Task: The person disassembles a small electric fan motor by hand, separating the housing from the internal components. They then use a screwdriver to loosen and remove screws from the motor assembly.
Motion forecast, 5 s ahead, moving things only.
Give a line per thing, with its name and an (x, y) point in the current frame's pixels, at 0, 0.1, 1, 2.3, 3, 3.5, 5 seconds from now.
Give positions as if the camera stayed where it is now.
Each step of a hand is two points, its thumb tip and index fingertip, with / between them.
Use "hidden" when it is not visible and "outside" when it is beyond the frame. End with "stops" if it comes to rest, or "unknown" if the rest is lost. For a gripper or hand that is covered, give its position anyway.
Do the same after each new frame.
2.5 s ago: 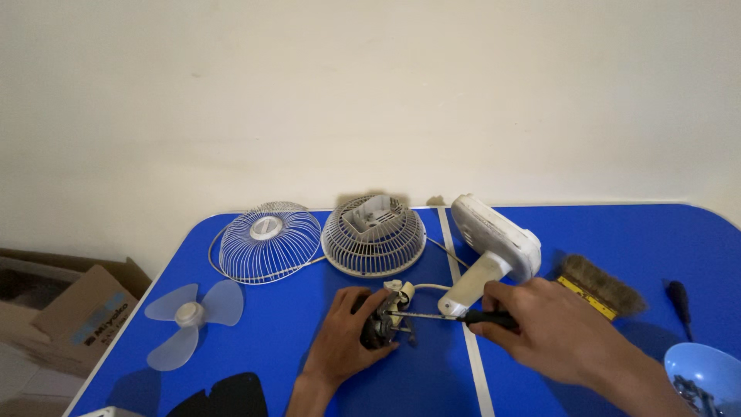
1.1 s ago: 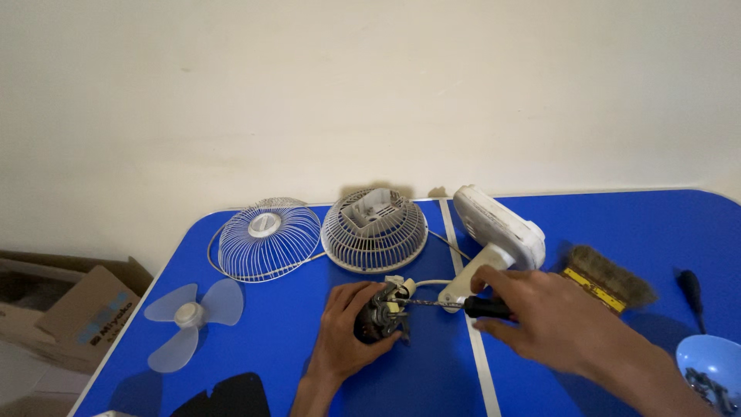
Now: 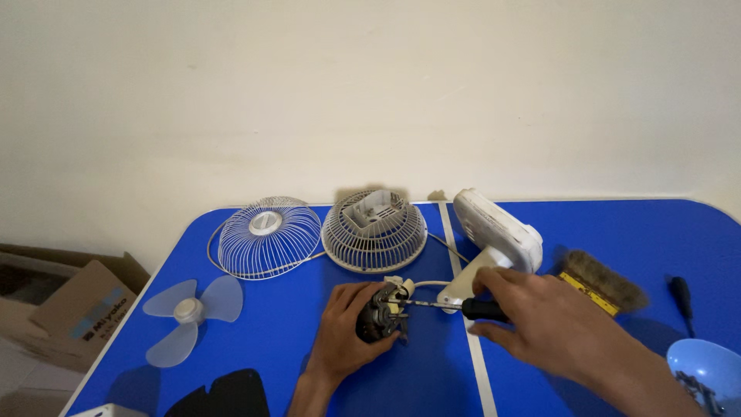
black-handled screwdriver: (459, 307) (457, 304) (456, 309) (469, 331) stops
right hand: (476, 323)/(485, 298) (474, 320)/(481, 291) (473, 332)/(477, 292) (484, 348)/(493, 327) (479, 349)/(488, 324) (481, 348)/(490, 328) (485, 349)/(501, 334)

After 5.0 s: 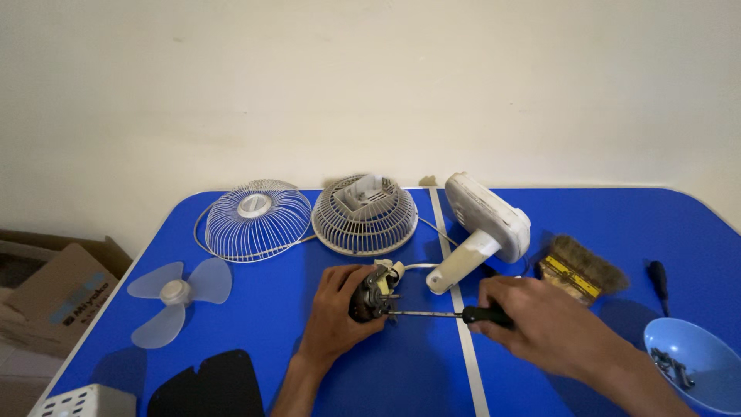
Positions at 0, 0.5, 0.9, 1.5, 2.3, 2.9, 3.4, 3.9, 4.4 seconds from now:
black-handled screwdriver: (457, 314) (456, 314) (453, 313) (453, 317) (469, 301) (454, 282) (453, 277) stops
right hand: (478, 331)/(494, 316) (476, 328)/(491, 316) (477, 331)/(486, 310) (474, 325)/(487, 319) (491, 311)/(494, 297) (463, 293)/(476, 284) (463, 290)/(480, 275) (468, 288)/(487, 285) (472, 284)/(489, 284)

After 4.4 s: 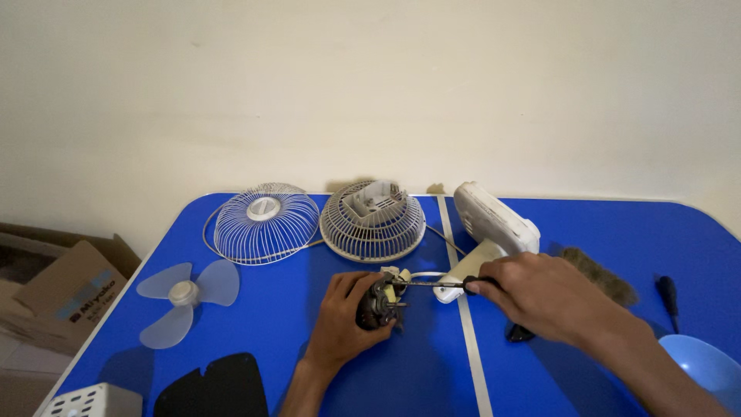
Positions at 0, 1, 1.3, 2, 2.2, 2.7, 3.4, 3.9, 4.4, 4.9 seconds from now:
black-handled screwdriver: (459, 285) (467, 316) (467, 315) (466, 317) (463, 313) (464, 315) (462, 314) (462, 313) (461, 315) (467, 321)
right hand: (481, 292)/(497, 293) (479, 317)/(490, 319) (480, 318)/(492, 318) (483, 335)/(487, 305) (484, 324)/(496, 316) (481, 322)/(497, 319) (483, 333)/(488, 310) (485, 333)/(494, 312) (484, 335)/(492, 313) (481, 338)/(484, 309)

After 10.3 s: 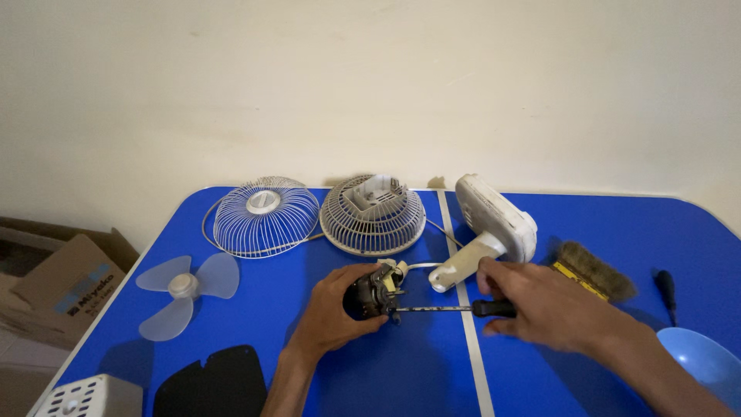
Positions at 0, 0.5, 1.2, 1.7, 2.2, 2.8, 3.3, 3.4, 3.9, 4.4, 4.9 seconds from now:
black-handled screwdriver: (463, 308) (465, 310) (467, 287) (464, 283) (460, 279) (459, 273) stops
right hand: (481, 330)/(494, 302) (480, 329)/(491, 302) (481, 296)/(488, 286) (475, 293)/(485, 286) (484, 303)/(492, 277) (484, 292)/(491, 264) (471, 279)/(489, 265) (474, 289)/(485, 259) (468, 274)/(483, 267) (473, 279)/(486, 270) (484, 282)/(492, 270)

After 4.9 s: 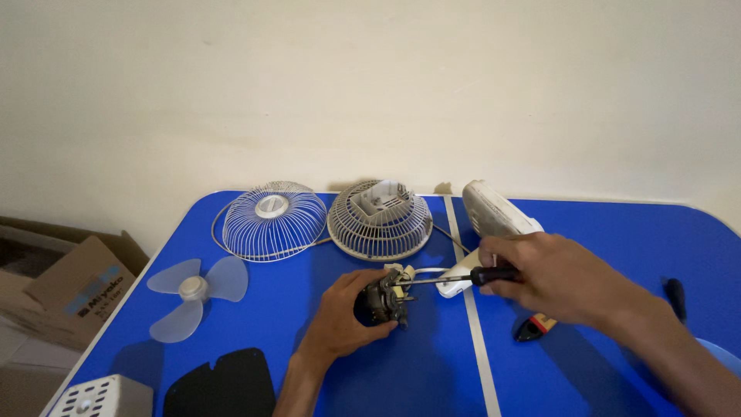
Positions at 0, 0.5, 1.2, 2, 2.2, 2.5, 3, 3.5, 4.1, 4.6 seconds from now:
black-handled screwdriver: (464, 278) (463, 276) (465, 277) (463, 284) (464, 280) (464, 285) (472, 310) stops
right hand: (490, 291)/(497, 278) (485, 295)/(498, 272) (479, 288)/(495, 280) (481, 300)/(489, 278) (485, 296)/(493, 276) (474, 290)/(489, 283) (487, 319)/(502, 311) (487, 319)/(503, 314) (484, 316)/(501, 314) (488, 327)/(500, 304)

